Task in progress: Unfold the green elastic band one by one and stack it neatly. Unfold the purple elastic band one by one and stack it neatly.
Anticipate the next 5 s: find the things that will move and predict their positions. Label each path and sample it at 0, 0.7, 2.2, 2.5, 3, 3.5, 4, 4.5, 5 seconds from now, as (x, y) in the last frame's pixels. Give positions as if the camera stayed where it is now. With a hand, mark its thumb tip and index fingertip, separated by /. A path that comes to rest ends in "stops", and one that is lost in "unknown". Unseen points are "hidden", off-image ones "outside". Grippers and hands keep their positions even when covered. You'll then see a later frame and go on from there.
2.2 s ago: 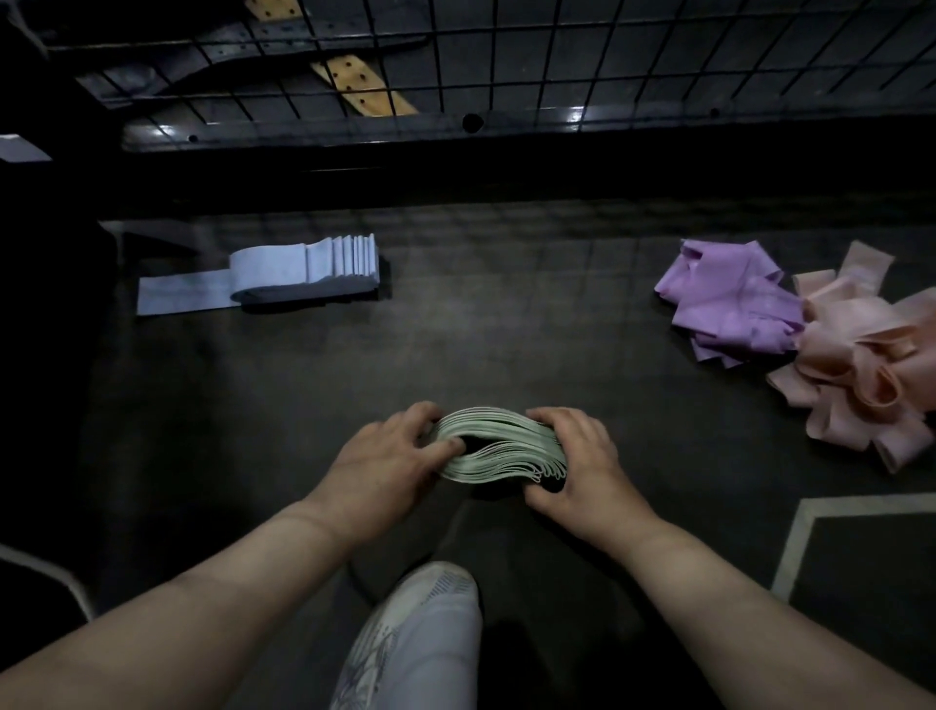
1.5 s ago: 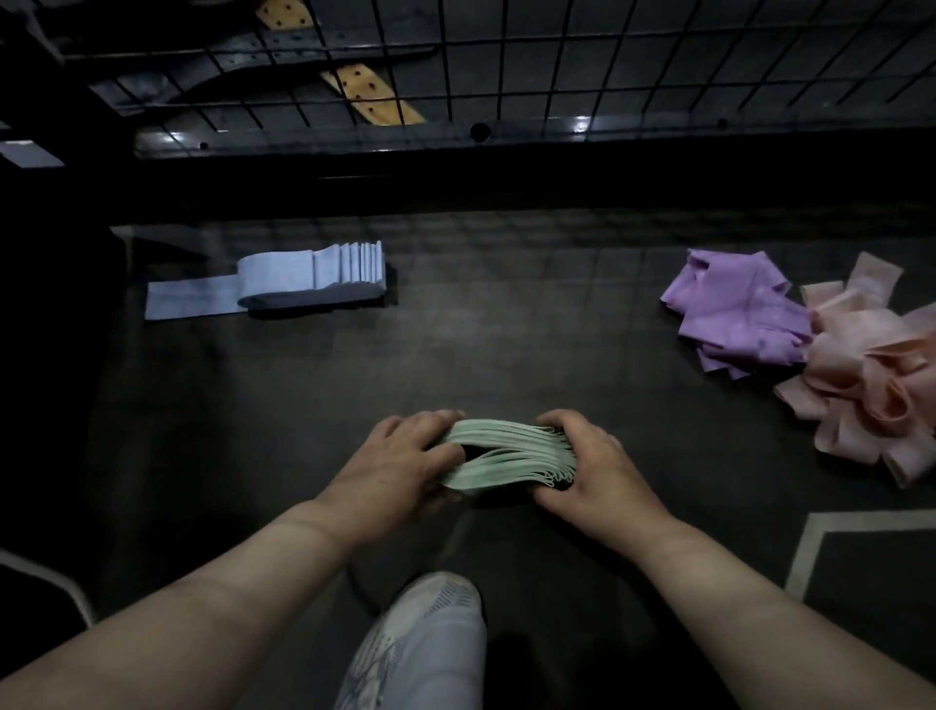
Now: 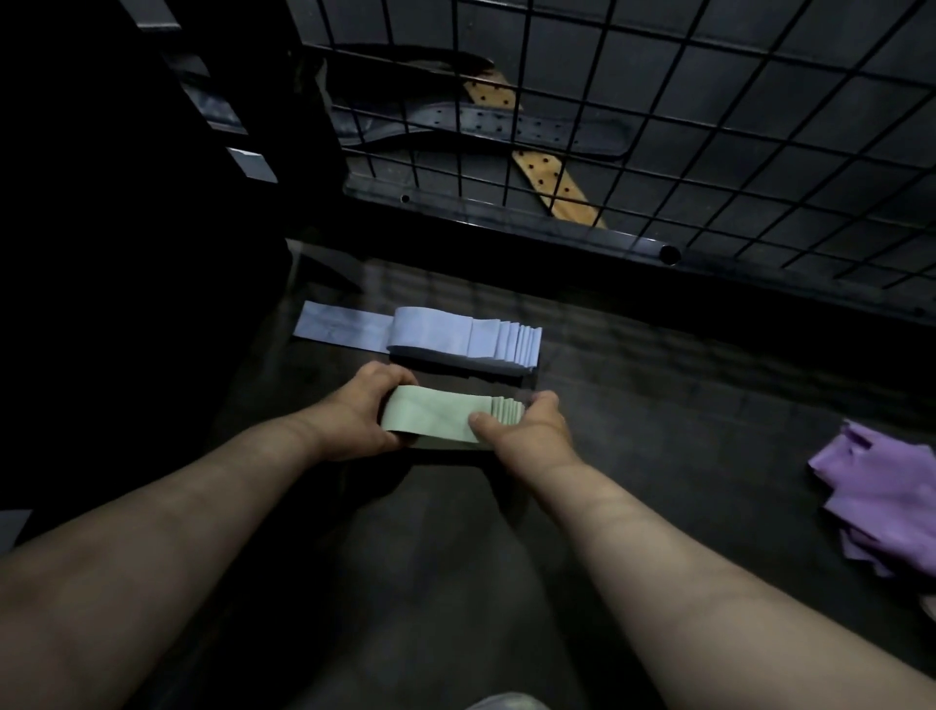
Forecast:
stack of green elastic bands: (450, 414) (452, 412) (458, 418) (495, 422) (466, 443) stops
left hand: (412, 443)/(421, 392) (413, 438)/(419, 377) (438, 458)/(428, 359) (501, 455)/(493, 365) (675, 548)/(661, 478) outside unknown
right hand: (474, 411)/(524, 398) (479, 412)/(510, 411) (473, 413)/(515, 417) (501, 413)/(546, 425) (721, 580)/(735, 579) outside unknown

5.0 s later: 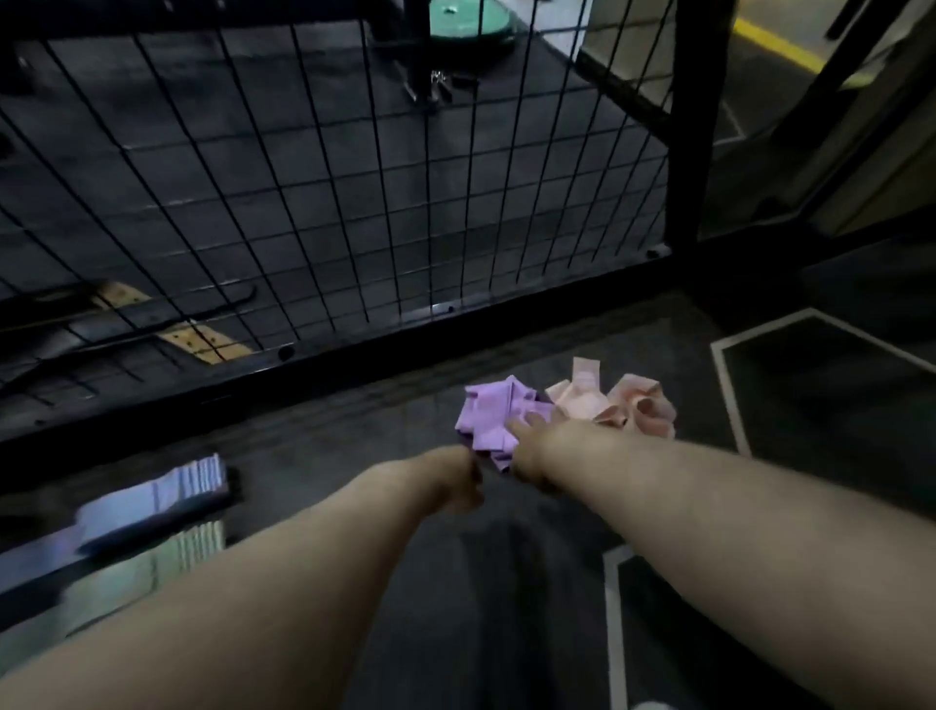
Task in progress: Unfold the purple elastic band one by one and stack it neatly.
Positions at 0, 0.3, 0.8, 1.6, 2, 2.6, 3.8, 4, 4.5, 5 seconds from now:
purple elastic band: hidden hidden (678, 324) (524, 367) (422, 306) (644, 328) (247, 643) outside outside (235, 496)
left hand: (470, 489)/(465, 497) (488, 480)/(490, 483) (507, 425)/(510, 434) (465, 253)/(486, 303) (417, 351)/(417, 343) (598, 423)/(622, 408) (88, 413)/(155, 446) outside/(21, 674) unknown
right hand: (530, 472)/(511, 440) (539, 444)/(540, 443) (714, 289)/(710, 312) (583, 181)/(527, 223) (489, 310)/(492, 316) (724, 308)/(717, 303) (529, 460)/(502, 396) unknown

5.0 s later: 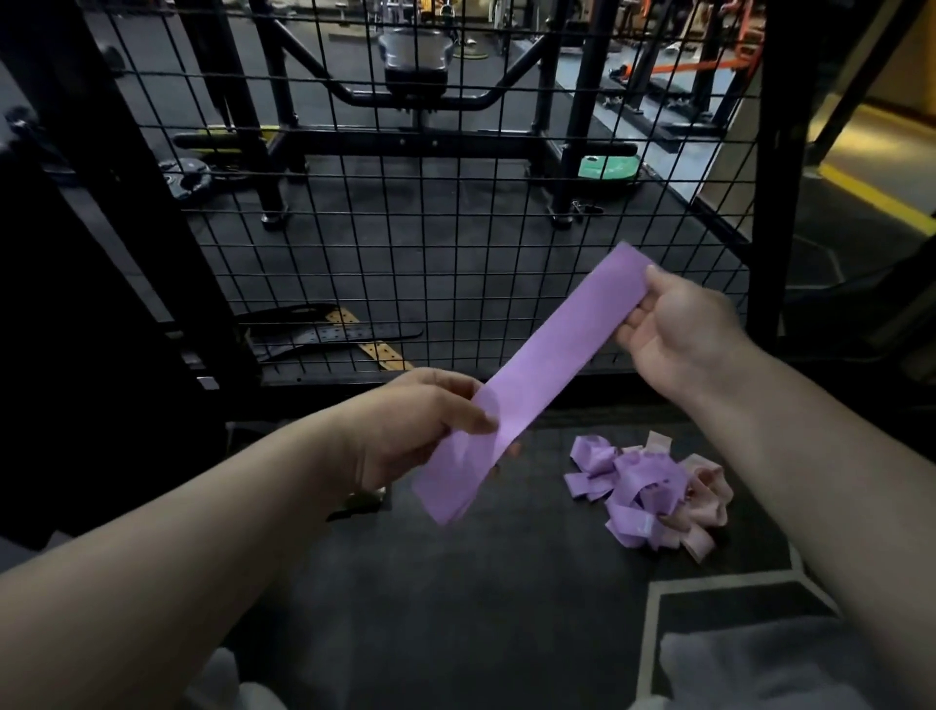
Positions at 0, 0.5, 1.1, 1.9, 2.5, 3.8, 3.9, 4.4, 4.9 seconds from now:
purple elastic band: (538, 373) (478, 425) (505, 359) (492, 390) (501, 408) (529, 345) (527, 354) (537, 428) (474, 427)
left hand: (486, 433)/(505, 426) (476, 386)/(476, 361) (470, 401)/(497, 379) (502, 377)/(511, 361) (522, 419)/(517, 402) (406, 347)/(409, 332) (406, 354)/(408, 339) (489, 381)/(499, 335) (495, 453)/(480, 449)
right hand: (644, 272)/(618, 267) (564, 362)/(560, 303) (508, 330)/(501, 362) (506, 320)/(485, 320) (551, 289)/(551, 281) (656, 292)/(677, 274) (643, 294)/(655, 277) (509, 354)/(507, 329) (558, 318)/(562, 304)

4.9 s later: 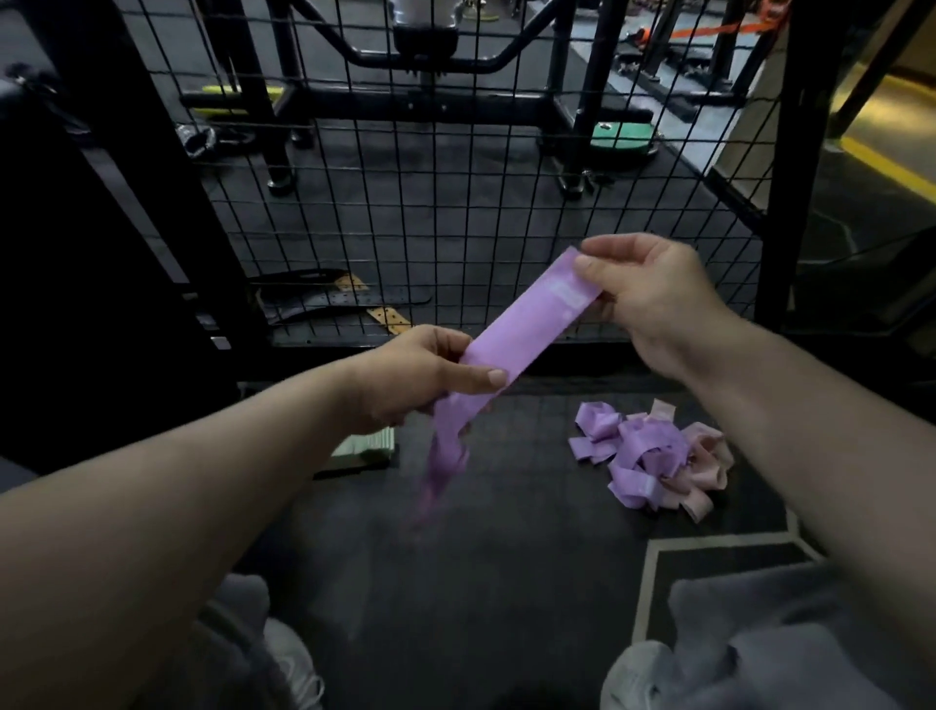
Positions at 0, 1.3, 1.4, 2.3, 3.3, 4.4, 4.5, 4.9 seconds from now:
purple elastic band: (494, 359) (482, 501) (472, 508) (447, 535) stops
purple elastic band: hidden hidden hidden hidden (653, 438) (470, 367) (465, 380) (479, 392)
purple elastic band: hidden hidden hidden hidden hidden (545, 349) (542, 357) (548, 373)
left hand: (513, 390)/(497, 388) (408, 493)/(406, 493) (398, 499)/(400, 491) (381, 517)/(358, 515) (485, 454)/(484, 441) (509, 311)/(515, 307) (509, 326)/(521, 321) (491, 346)/(492, 343)
right hand: (576, 263)/(580, 250) (557, 501)/(563, 497) (551, 503)/(552, 497) (624, 487)/(632, 482) (667, 445)/(677, 439) (548, 323)/(550, 324) (552, 335)/(553, 331) (566, 350)/(560, 330)

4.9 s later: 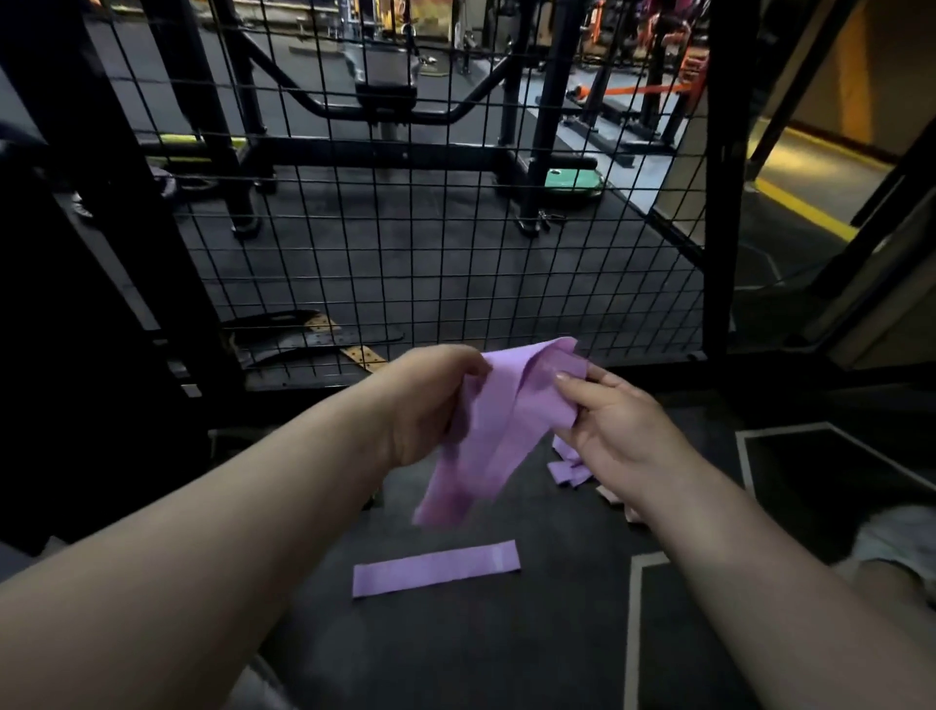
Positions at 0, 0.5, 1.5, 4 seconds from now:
purple elastic band: (475, 425) (499, 414) (506, 437) (442, 566)
purple elastic band: (538, 403) (611, 468) (590, 501) (590, 501)
left hand: (485, 381)/(487, 378) (489, 378)/(504, 377) (498, 429)/(541, 413) (361, 566)/(354, 571)
right hand: (551, 381)/(544, 362) (650, 415)/(636, 418) (575, 408)/(578, 404) (514, 544)/(517, 544)

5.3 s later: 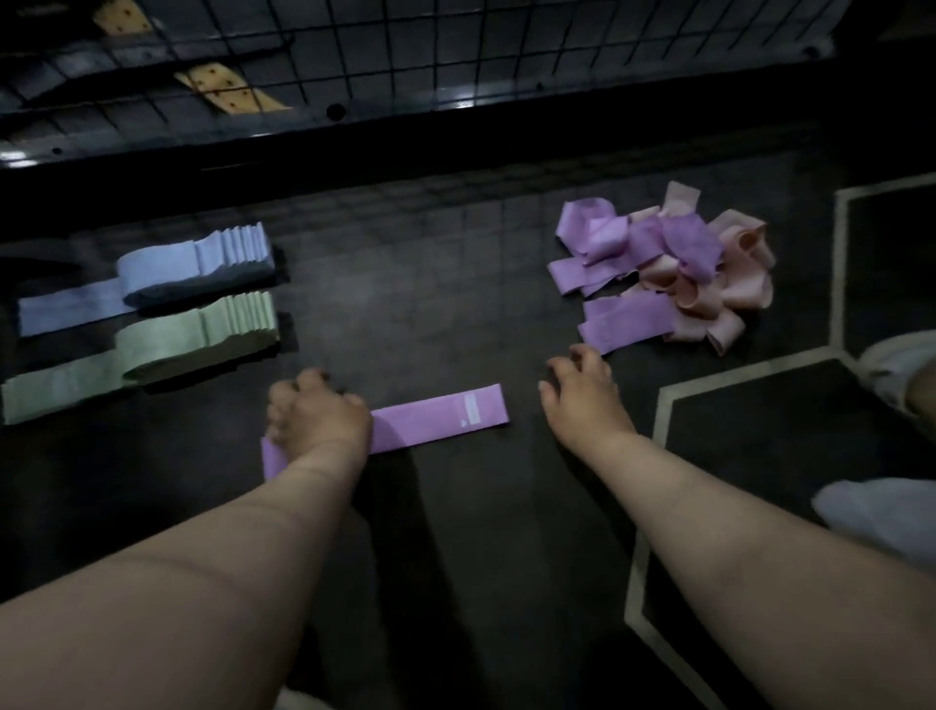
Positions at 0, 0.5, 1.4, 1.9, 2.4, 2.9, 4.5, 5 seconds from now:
purple elastic band: (395, 427) (363, 459) stops
purple elastic band: (626, 319) (622, 316) (569, 340) (557, 335) (447, 297) (187, 318) (385, 431) (397, 426)
left hand: (344, 395)/(320, 380) (584, 353)/(601, 349) (518, 279)/(546, 297) (529, 294)/(542, 275) (507, 199)/(493, 182) unknown
right hand: (541, 381)/(549, 362) (597, 361)/(592, 343) (598, 341)/(583, 332) (550, 286)/(552, 270) (500, 295)/(536, 248) (375, 465)/(360, 427) (507, 400)/(509, 402) (498, 398)/(497, 397)

